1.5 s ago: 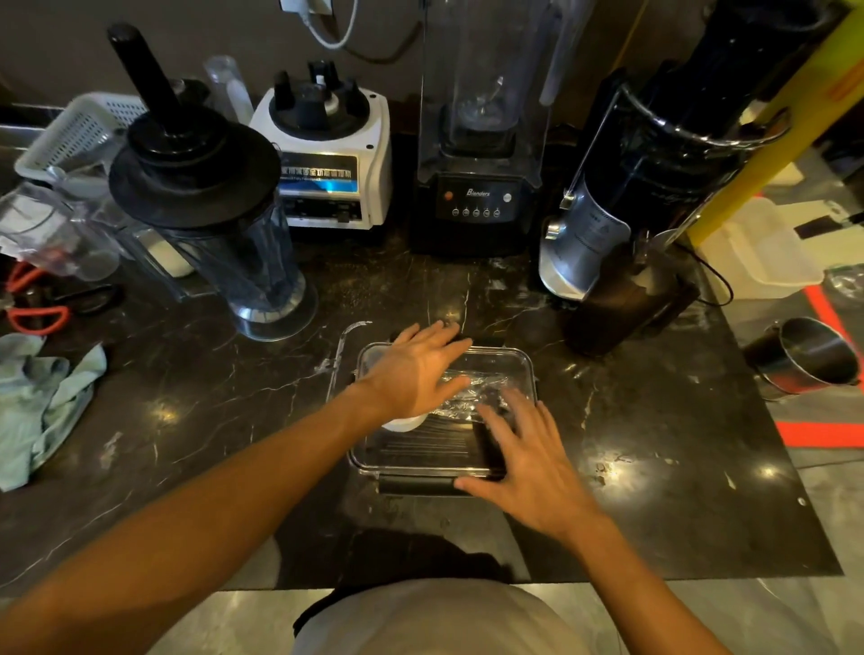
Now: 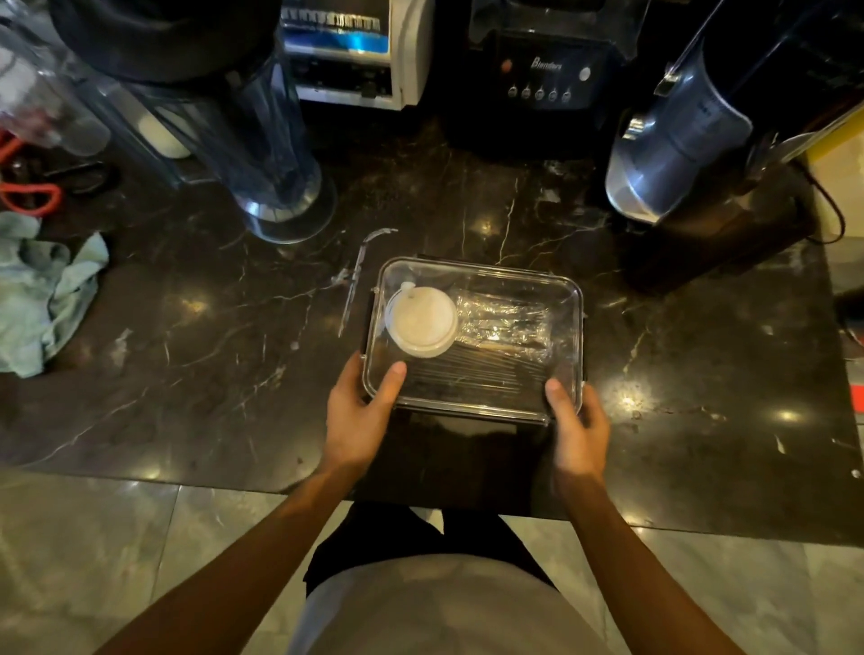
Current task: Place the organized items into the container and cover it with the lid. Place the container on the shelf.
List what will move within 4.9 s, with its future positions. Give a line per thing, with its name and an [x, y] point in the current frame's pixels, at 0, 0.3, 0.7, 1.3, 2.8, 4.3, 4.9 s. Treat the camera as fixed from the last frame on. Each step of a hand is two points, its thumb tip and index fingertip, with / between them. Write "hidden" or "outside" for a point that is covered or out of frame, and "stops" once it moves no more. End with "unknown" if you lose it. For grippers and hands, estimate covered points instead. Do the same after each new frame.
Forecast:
clear rectangular container with black-latched lid: [474, 340] [474, 340] [480, 291] outside hidden hidden hidden
left hand: [399, 370]/[389, 348] [398, 369]/[396, 352] [397, 326]/[399, 313] [399, 2]/outside unknown
right hand: [546, 385]/[555, 373] [548, 388]/[553, 375] [573, 345]/[567, 324] outside/[794, 0] unknown

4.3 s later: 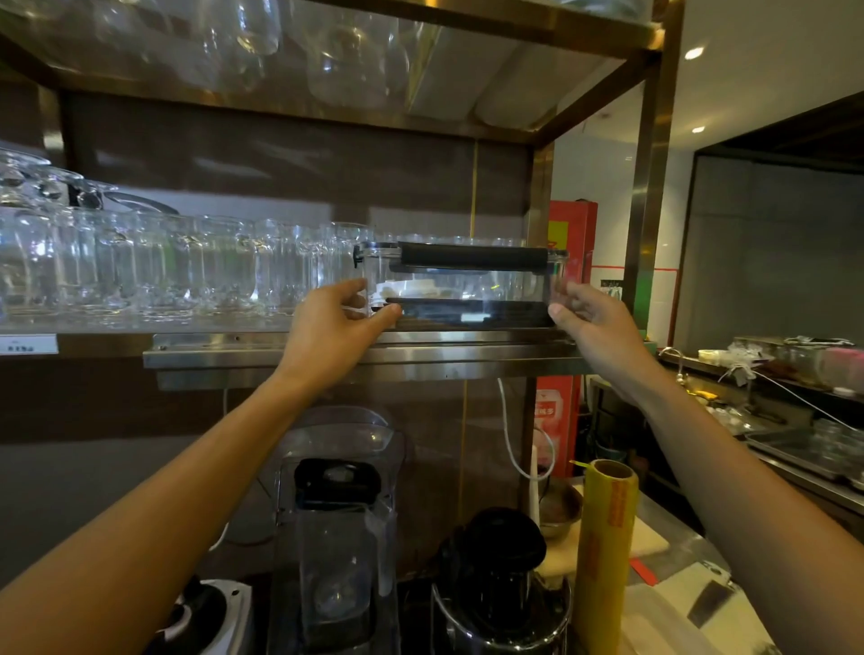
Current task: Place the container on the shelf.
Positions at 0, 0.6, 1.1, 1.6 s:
left hand: [392, 303]/[359, 272] [399, 302]/[369, 270] [410, 304]/[377, 271] [411, 305]/[377, 269]
right hand: [554, 303]/[542, 285] [552, 302]/[548, 301] [554, 301]/[546, 319] [553, 307]/[552, 306]

